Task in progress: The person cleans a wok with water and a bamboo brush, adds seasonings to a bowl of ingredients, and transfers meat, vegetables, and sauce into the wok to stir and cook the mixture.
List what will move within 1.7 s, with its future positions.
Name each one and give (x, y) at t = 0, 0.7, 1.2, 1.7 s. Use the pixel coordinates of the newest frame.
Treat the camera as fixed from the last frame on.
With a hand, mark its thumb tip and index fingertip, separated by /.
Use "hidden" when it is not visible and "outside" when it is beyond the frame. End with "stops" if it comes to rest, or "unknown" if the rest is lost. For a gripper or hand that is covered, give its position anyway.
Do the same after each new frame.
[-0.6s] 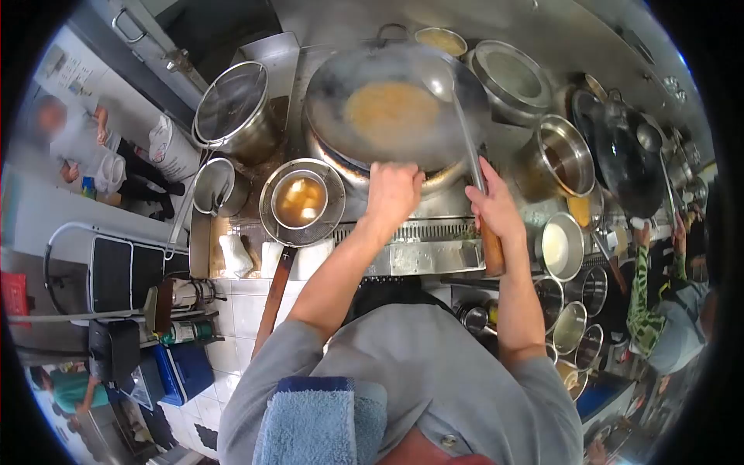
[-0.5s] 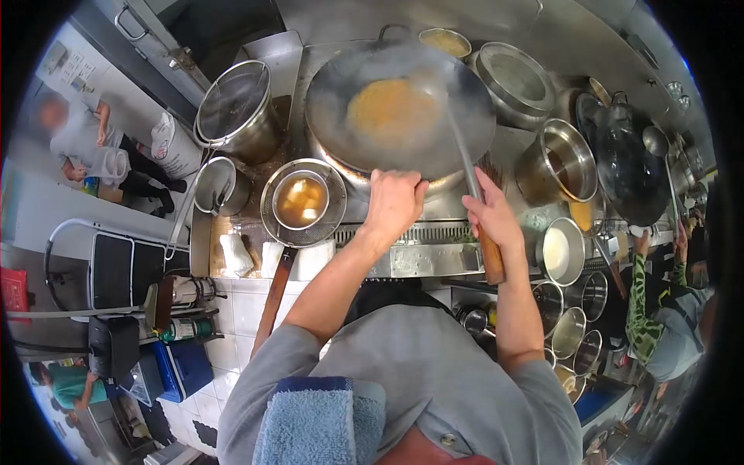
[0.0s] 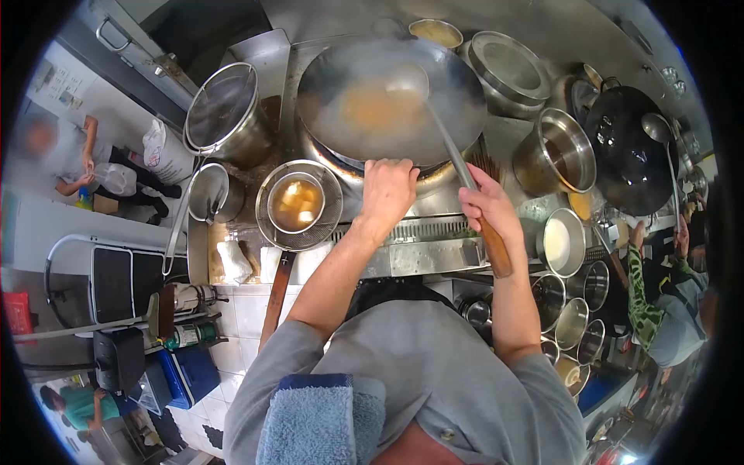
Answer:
long metal ladle with wooden handle: (453, 151) (468, 164) (495, 174) (532, 81)
left hand: (416, 173)/(408, 176) (437, 178)/(418, 174) (431, 183)/(422, 176) unknown
right hand: (462, 192)/(461, 162) (483, 306)/(499, 246) (508, 304)/(519, 249) (521, 97)/(521, 90)

